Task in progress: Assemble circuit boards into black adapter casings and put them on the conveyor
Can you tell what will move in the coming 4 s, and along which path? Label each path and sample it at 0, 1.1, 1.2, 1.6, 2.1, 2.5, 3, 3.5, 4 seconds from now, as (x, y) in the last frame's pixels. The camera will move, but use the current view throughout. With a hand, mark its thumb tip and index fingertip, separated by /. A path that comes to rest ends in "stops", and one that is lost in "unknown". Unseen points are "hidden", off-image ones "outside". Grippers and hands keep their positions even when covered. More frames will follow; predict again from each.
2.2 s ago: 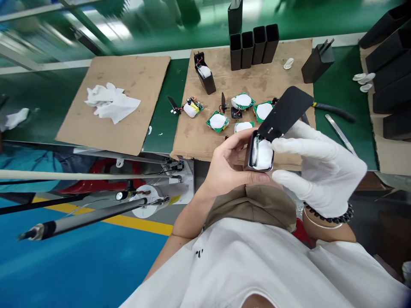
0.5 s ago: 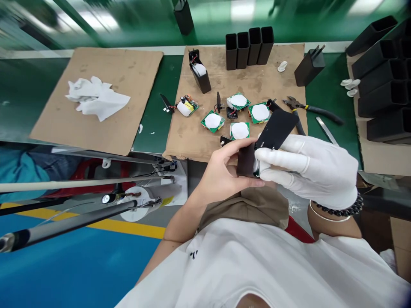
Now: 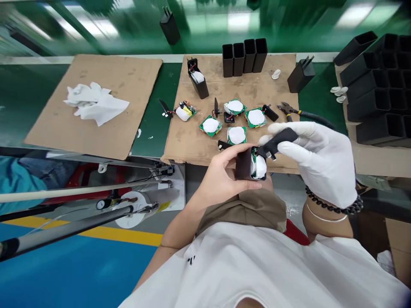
black adapter casing: (249, 165) (253, 152) (255, 153) (249, 156) (255, 151) (242, 154) (237, 155) (242, 151) (241, 157)
green circuit board with white pad and plug cap: (258, 166) (260, 151) (261, 152) (254, 154) (322, 127) (269, 143) (268, 139) (276, 152) (270, 156)
left hand: (265, 188)/(257, 148) (263, 162)/(255, 136) (270, 164)/(255, 135) (267, 179)/(256, 141) (268, 169)/(260, 139) (257, 169)/(242, 139) (252, 169)/(236, 141) (259, 169)/(240, 135) (265, 178)/(254, 133)
right hand: (275, 143)/(275, 120) (262, 144)/(267, 135) (264, 147)/(270, 132) (249, 160)/(253, 133) (329, 105)/(346, 86) (269, 141)/(268, 122) (264, 146)/(258, 140) (287, 143)/(278, 141) (265, 181)/(311, 150)

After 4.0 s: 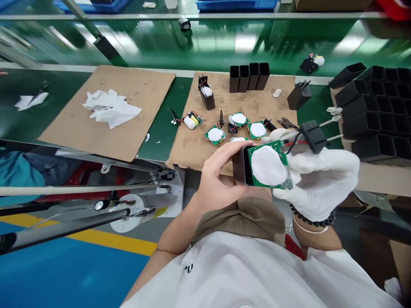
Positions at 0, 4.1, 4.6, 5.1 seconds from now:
black adapter casing: (243, 166) (233, 169) (240, 174) (242, 174)
green circuit board with white pad and plug cap: (268, 166) hidden hidden (260, 177)
left hand: (264, 186)/(255, 145) (245, 186)/(253, 149) (248, 188)/(260, 157) (251, 186)/(261, 154)

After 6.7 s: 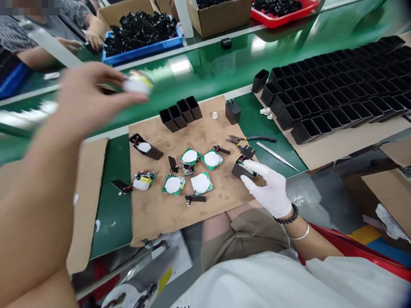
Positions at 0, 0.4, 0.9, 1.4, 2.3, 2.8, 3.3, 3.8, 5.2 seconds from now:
black adapter casing: (243, 170) (244, 174) (242, 175) (244, 191) (243, 188) (235, 185) (231, 184) (236, 185) (240, 184)
green circuit board with white pad and plug cap: (244, 163) (245, 167) (244, 174) (247, 190) hidden hidden hidden hidden hidden
green circuit board with white pad and plug cap: (137, 84) (207, 137) stops
left hand: (157, 104)/(132, 91) (203, 145)/(199, 130) (255, 183)/(227, 158) (253, 196)/(240, 178) (247, 192)/(237, 178) outside/(214, 276) unknown
right hand: (244, 175)/(240, 163) (244, 179)/(237, 171) (260, 180)/(252, 166) (248, 188)/(240, 181) (242, 195)/(239, 183) (236, 193)/(229, 186) (233, 190)/(228, 186) (237, 190)/(233, 185) (239, 190)/(232, 183)

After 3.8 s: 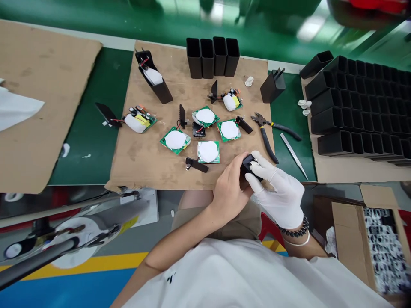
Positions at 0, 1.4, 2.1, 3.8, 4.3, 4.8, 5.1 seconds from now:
black adapter casing: (249, 168) (258, 168) (255, 170) (255, 182) (252, 174) (203, 74) outside
left hand: (248, 177)/(250, 154) (250, 172)/(264, 155) (239, 172)/(246, 150) unknown
right hand: (248, 173)/(249, 166) (249, 174)/(248, 164) (248, 175)/(248, 167) (243, 189)/(266, 169) (242, 184)/(269, 190) (241, 147)/(259, 125) (248, 137)/(256, 121)

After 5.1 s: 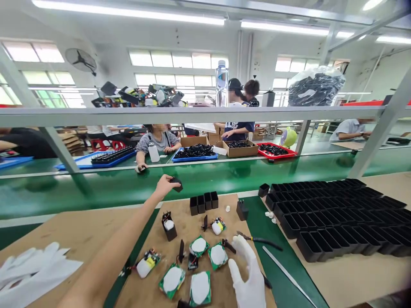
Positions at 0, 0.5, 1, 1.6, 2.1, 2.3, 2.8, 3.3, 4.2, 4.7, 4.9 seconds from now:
black adapter casing: (176, 184) (179, 186) (165, 198) (112, 240) stops
black adapter casing: (194, 205) (194, 205) (194, 205) (152, 267) outside outside (195, 300) outside outside outside outside
green circuit board with white pad and plug cap: (218, 255) (218, 255) (218, 255) (218, 255) (218, 252) (222, 253) (216, 307) (216, 301) outside outside outside
left hand: (181, 175)/(177, 175) (188, 177)/(186, 177) (190, 204)/(197, 186) (158, 283)/(156, 246) outside outside outside/(196, 280) outside outside/(206, 299) outside/(222, 299) outside/(223, 299)
right hand: (232, 258)/(236, 240) (225, 256)/(228, 241) (225, 260)/(227, 244) (228, 265)/(227, 245) (215, 262)/(218, 240) (226, 264)/(224, 245) outside/(205, 303) (211, 303)/(208, 302) outside outside outside

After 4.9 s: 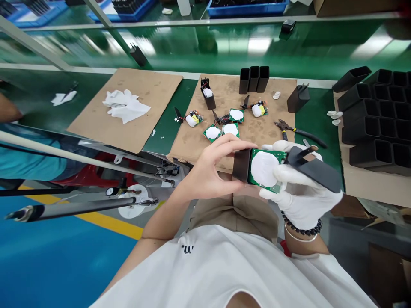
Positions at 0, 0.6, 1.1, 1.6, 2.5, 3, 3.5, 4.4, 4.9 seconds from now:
black adapter casing: (243, 166) (238, 164) (232, 159) (231, 156) (226, 167) (226, 168) (225, 166) (222, 158) (223, 162)
green circuit board with white pad and plug cap: (266, 169) (258, 167) (244, 163) (241, 158) (243, 169) (241, 169) (239, 169) (249, 160) (239, 167)
left hand: (247, 180)/(261, 151) (239, 176)/(257, 149) (238, 172)/(247, 144) (239, 172)/(243, 141) (237, 188)/(241, 150) (236, 191)/(241, 149) (233, 196)/(239, 149) (231, 191)/(241, 138) (239, 187)/(249, 145)
right hand: (254, 186)/(268, 174) (245, 185)/(257, 168) (239, 173)/(239, 162) (239, 168)/(236, 157) (243, 177)/(240, 168) unknown

